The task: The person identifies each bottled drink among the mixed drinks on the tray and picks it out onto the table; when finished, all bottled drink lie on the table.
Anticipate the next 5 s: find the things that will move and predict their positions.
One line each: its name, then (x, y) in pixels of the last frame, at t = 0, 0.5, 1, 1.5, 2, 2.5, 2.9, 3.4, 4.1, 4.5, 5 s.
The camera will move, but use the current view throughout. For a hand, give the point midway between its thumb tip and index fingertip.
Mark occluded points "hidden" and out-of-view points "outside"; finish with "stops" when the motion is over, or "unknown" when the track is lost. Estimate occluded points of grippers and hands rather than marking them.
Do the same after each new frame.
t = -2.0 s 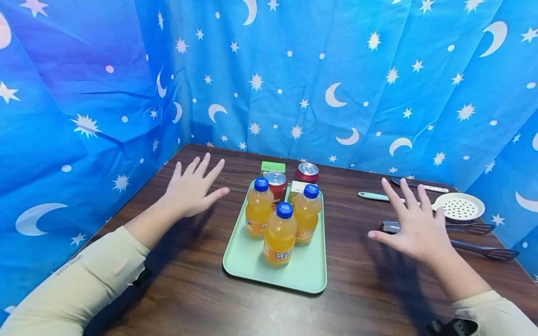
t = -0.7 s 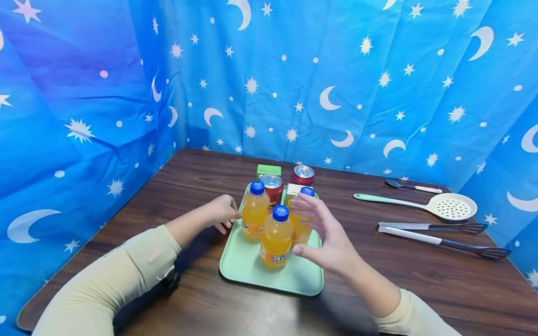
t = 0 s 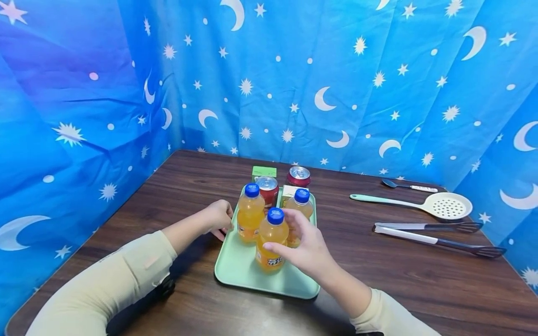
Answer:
orange soda bottle with blue cap: (272, 242) (272, 242) (276, 242) (286, 244) (306, 243) (327, 234) (340, 224) (348, 208) (351, 189) (350, 184) (346, 187)
right hand: (275, 227) (272, 228) (276, 230) (285, 231) (308, 230) (332, 219) (345, 209) (354, 193) (357, 176) (357, 171) (354, 174)

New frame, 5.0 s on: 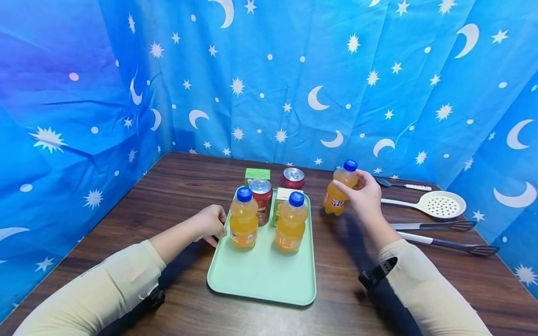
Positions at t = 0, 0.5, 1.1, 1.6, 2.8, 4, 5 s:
right hand: (348, 175) (347, 176) (348, 178) (350, 180) (359, 197) (321, 210) (299, 214)

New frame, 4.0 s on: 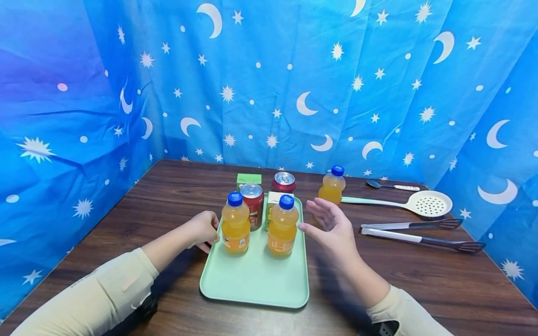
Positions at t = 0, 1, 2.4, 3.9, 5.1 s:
orange soda bottle with blue cap: (282, 226) (282, 226) (287, 229) (323, 219) (335, 218)
right hand: (311, 211) (290, 216) (290, 219) (328, 208) (341, 207)

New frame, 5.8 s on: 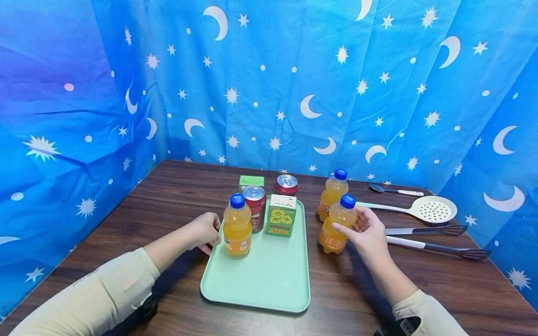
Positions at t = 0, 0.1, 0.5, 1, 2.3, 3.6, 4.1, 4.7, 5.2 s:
right hand: (344, 213) (344, 214) (346, 215) (358, 221) (354, 237) (307, 227) (290, 224) (275, 221) (266, 218)

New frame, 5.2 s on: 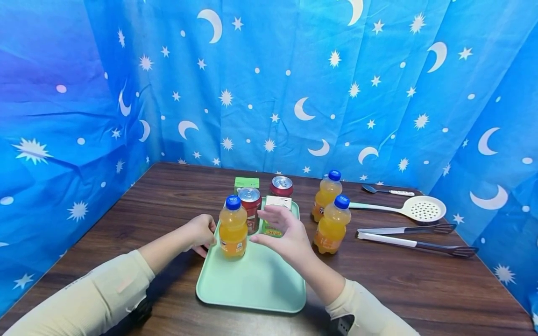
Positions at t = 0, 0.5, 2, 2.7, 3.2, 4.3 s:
orange soda bottle with blue cap: (233, 228) (233, 228) (233, 227) (234, 227) (238, 232) (246, 242)
right hand: (262, 219) (254, 218) (235, 216) (235, 215) (241, 218) (249, 227)

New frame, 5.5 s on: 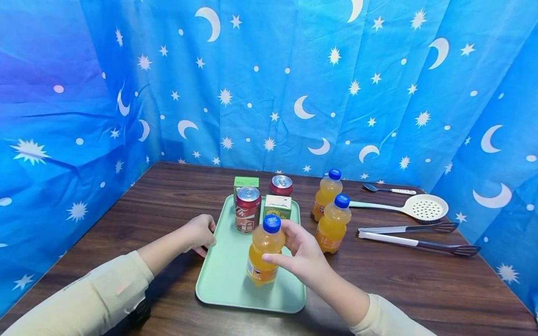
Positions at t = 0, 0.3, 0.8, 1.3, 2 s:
orange soda bottle with blue cap: (266, 251) (274, 253) (297, 252) (318, 251) (339, 258)
right hand: (269, 237) (278, 239) (303, 238) (324, 238) (346, 244)

